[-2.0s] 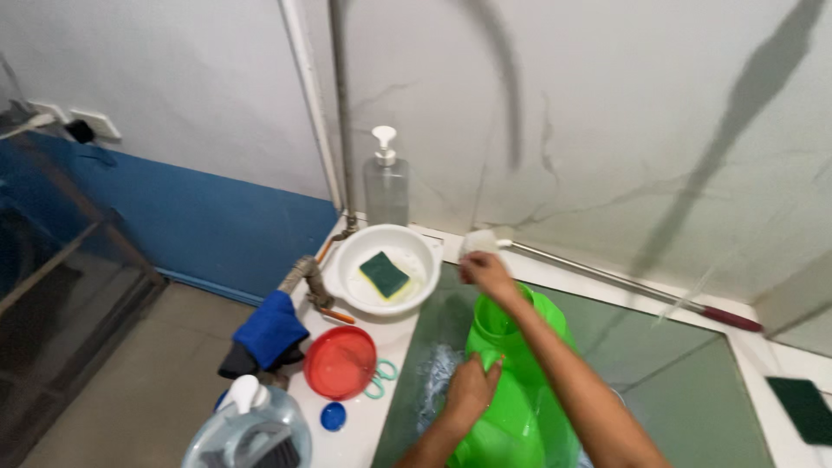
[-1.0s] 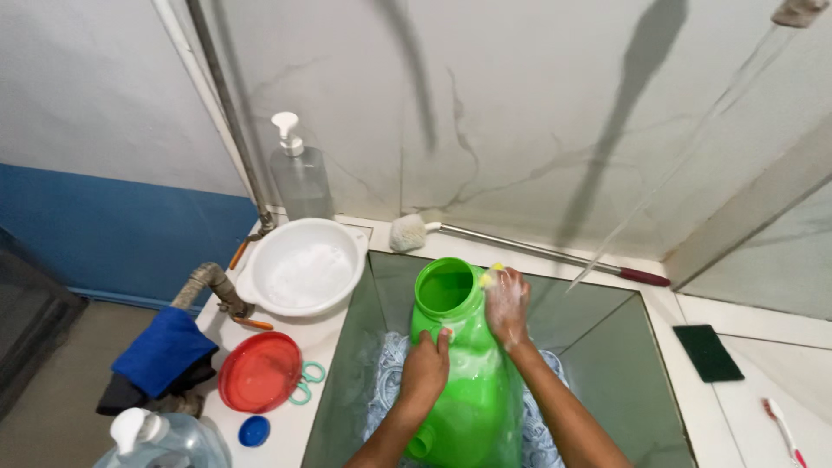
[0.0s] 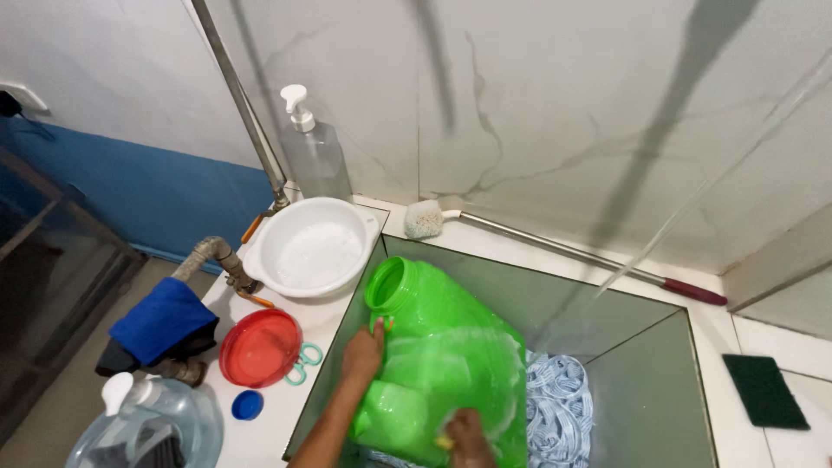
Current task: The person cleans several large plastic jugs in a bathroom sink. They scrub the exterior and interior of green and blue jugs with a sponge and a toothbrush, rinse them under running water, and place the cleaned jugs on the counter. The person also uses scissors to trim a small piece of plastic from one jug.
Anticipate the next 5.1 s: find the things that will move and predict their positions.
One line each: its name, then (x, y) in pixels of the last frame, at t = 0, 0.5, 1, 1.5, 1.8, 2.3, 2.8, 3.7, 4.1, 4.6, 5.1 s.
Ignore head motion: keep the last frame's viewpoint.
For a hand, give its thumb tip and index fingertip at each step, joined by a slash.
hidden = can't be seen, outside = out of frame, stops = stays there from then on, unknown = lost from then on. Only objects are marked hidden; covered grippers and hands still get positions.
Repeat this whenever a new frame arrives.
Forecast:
large green plastic jug: (445, 371) (441, 357) (453, 353) (491, 369) (488, 357) (489, 364) (497, 360) (479, 347) (497, 352) (522, 368) (527, 368)
yellow and green sponge: (449, 437) (455, 400) (472, 359) (495, 329) (556, 367) (527, 286) (495, 275) (534, 355) (551, 328) (574, 291) (584, 324)
left hand: (379, 318)/(370, 335) (377, 318)/(368, 334) (393, 313)/(387, 331) (466, 323)/(458, 325) (461, 305)/(444, 276) (468, 323)/(459, 288) (466, 348)/(464, 314) (457, 280)/(443, 266) (506, 292)/(494, 262) (514, 337)/(493, 311) (523, 351)/(513, 338)
right hand: (457, 410)/(452, 394) (449, 398)/(458, 370) (461, 372)/(479, 351) (507, 310)/(488, 311) (543, 348)/(537, 340) (523, 263)/(522, 280) (532, 277)/(537, 276) (516, 370)/(530, 356) (493, 329)/(493, 320) (590, 299)/(575, 290) (579, 331)/(580, 323)

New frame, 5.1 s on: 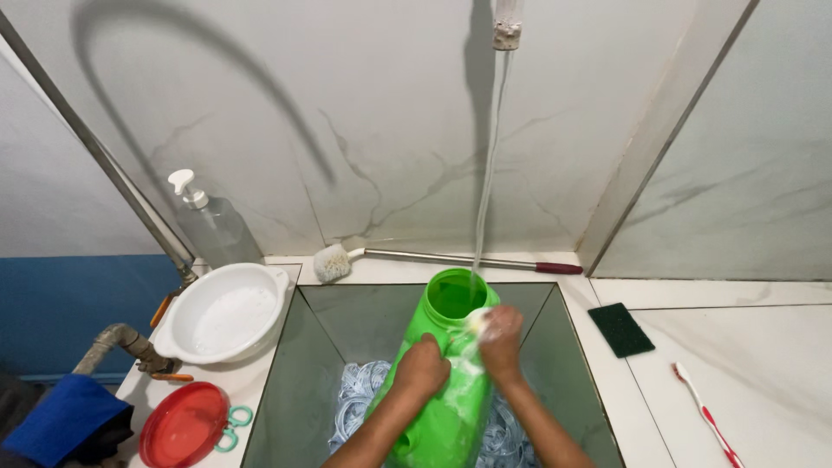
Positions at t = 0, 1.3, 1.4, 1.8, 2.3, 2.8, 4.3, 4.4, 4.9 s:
large green plastic jug: (445, 377) (446, 393) (453, 394) (441, 403) (446, 398) (449, 396) (447, 410) (448, 403) (479, 378)
yellow and green sponge: (481, 324) hidden hidden hidden (487, 296) hidden (218, 311) stops
left hand: (438, 362)/(429, 352) (434, 360)/(431, 358) (452, 371)/(447, 367) (416, 354)/(413, 350) (420, 356)/(417, 355) (440, 365)/(439, 364) (435, 370)/(421, 354) (438, 350)/(429, 339) (505, 332)/(502, 307)
right hand: (484, 332)/(483, 324) (443, 308)/(455, 320) (453, 281)/(452, 307) (441, 367)/(448, 354) (492, 283)/(470, 287) (447, 273)/(461, 292) (478, 283)/(470, 289) (476, 280)/(470, 289) (477, 262)/(464, 271)

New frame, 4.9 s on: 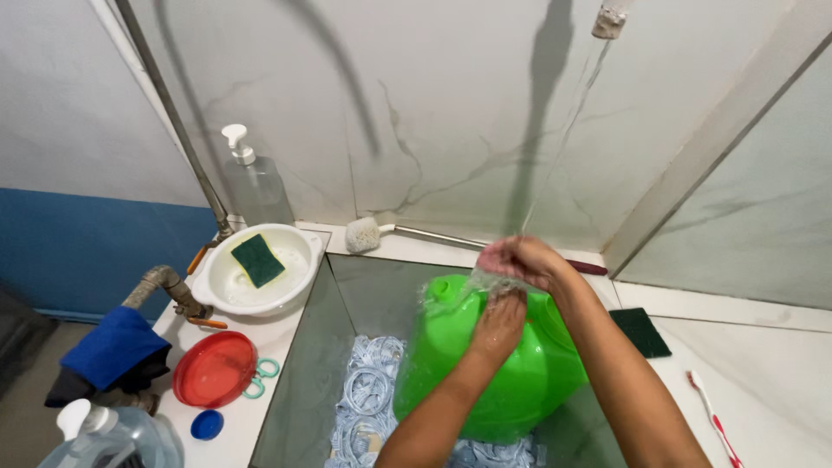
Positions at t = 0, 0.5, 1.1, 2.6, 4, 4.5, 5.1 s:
large green plastic jug: (487, 358) (481, 354) (437, 368) (409, 300) (431, 303) (480, 250) (444, 355)
left hand: (518, 316)/(519, 292) (495, 299)/(488, 289) (399, 350)/(377, 340) (299, 353)/(310, 359) (278, 240)/(283, 220) (645, 207)/(607, 149) (432, 328)/(428, 307)
right hand: (500, 246)/(487, 253) (501, 257)/(495, 266) (495, 252)/(489, 263) (474, 214)/(495, 181) (509, 291)/(513, 279) (495, 312)/(491, 303) (465, 312)/(469, 275)

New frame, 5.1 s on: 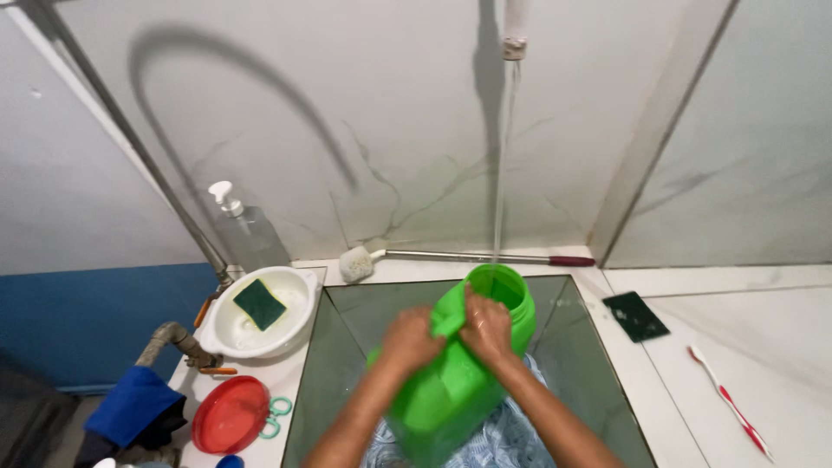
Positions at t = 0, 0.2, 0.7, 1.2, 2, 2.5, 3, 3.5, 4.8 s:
large green plastic jug: (455, 364) (459, 363) (484, 363) (469, 415) (406, 418) (345, 345) (312, 348) (318, 357) (322, 355)
teal-handled scissors: (272, 416) (272, 416) (272, 416) (272, 416) (466, 254) (519, 303) (507, 319) (503, 315) (493, 336)
left hand: (439, 339)/(433, 321) (452, 343)/(441, 322) (491, 328)/(477, 323) (448, 413)/(444, 399) (389, 413)/(381, 405) (240, 321)/(230, 304) (188, 325)/(179, 304) (191, 327)/(185, 315) (194, 338)/(190, 318)
right hand: (469, 320)/(467, 284) (463, 335)/(456, 294) (498, 261)/(494, 270) (348, 387)/(347, 384) (471, 258)/(471, 266) (531, 318)/(529, 298) (525, 336)/(516, 312) (516, 321)/(513, 310) (503, 347)/(506, 335)

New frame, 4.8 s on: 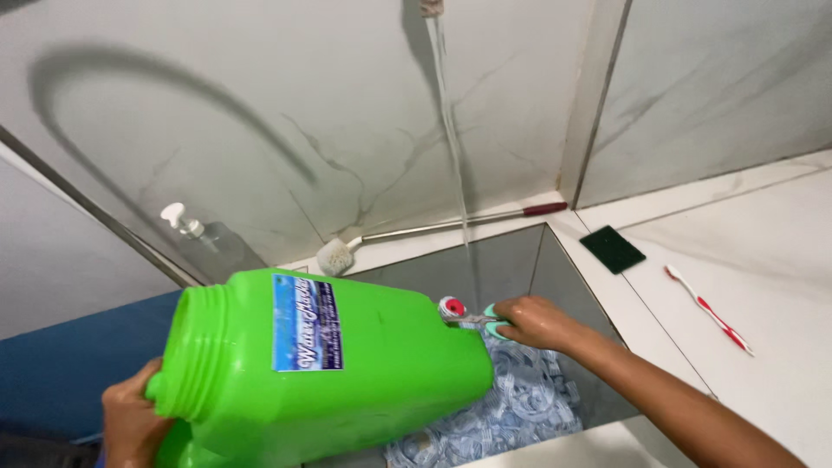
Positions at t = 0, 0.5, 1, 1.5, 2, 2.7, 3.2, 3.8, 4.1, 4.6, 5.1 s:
large green plastic jug: (318, 368) (354, 393) (390, 344) (391, 351) (393, 357) (385, 359) (402, 358) (430, 343) (466, 341) (482, 346) (468, 354)
teal-handled scissors: (486, 320) (501, 301) (512, 287) (630, 297) (694, 342) stops
dark green scouring pad: (612, 248) (612, 248) (612, 248) (612, 248) (585, 256) (470, 255) (508, 253) (546, 251) (608, 271) stops
left hand: (179, 378)/(172, 358) (312, 369)/(294, 387) (347, 305)/(321, 325) (319, 337)/(304, 334) (299, 405)/(283, 377) (294, 453)/(287, 413) (298, 452)/(293, 412) (344, 416)/(329, 369) (434, 362)/(415, 336) (477, 304)/(460, 295) (468, 295)/(466, 312)
right hand: (498, 327)/(499, 315) (470, 346)/(464, 321) (507, 297)/(501, 306) (639, 309)/(657, 301) (583, 269)/(590, 256) (500, 253)/(468, 274) (490, 248)/(444, 273) (541, 234)/(540, 234) (528, 248)/(526, 241) (463, 227)/(459, 238) (476, 306)/(458, 262)

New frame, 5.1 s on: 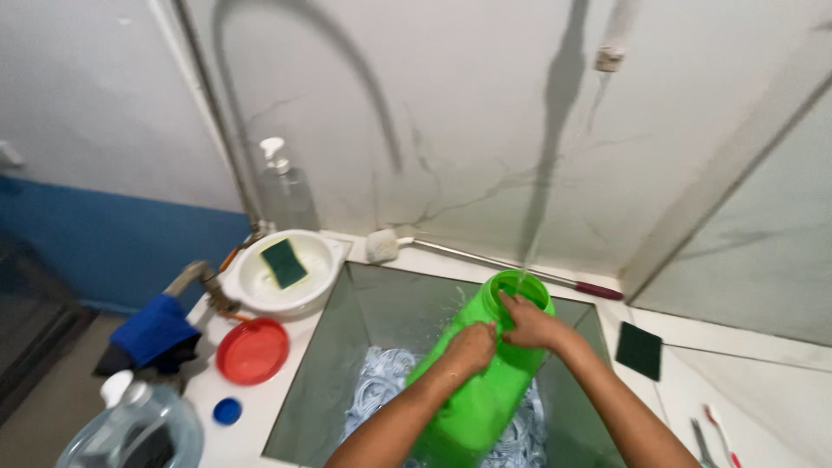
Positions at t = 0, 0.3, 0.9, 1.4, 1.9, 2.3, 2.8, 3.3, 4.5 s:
large green plastic jug: (478, 377) (483, 388) (480, 257) (547, 349) (563, 350) (582, 346) (565, 334) (570, 309) (481, 351)
orange valve lever: (238, 317) (238, 317) (223, 341) (214, 314) (204, 288) (222, 266) (227, 287) (232, 312) (232, 312)
left hand: (499, 323)/(490, 338) (416, 358)/(414, 365) (235, 348)/(241, 345) (235, 309)/(240, 309) (216, 287)/(198, 280) (238, 282)/(222, 268) (246, 303)/(212, 275) (321, 286)/(322, 279) (238, 381)/(223, 358)
right hand: (502, 335)/(500, 288) (492, 353)/(513, 316) (567, 183)/(578, 146) (494, 273)/(496, 243) (465, 350)/(466, 327) (468, 373)/(470, 352) (470, 371)/(472, 351) (471, 369)/(473, 348) (581, 359)/(588, 337)

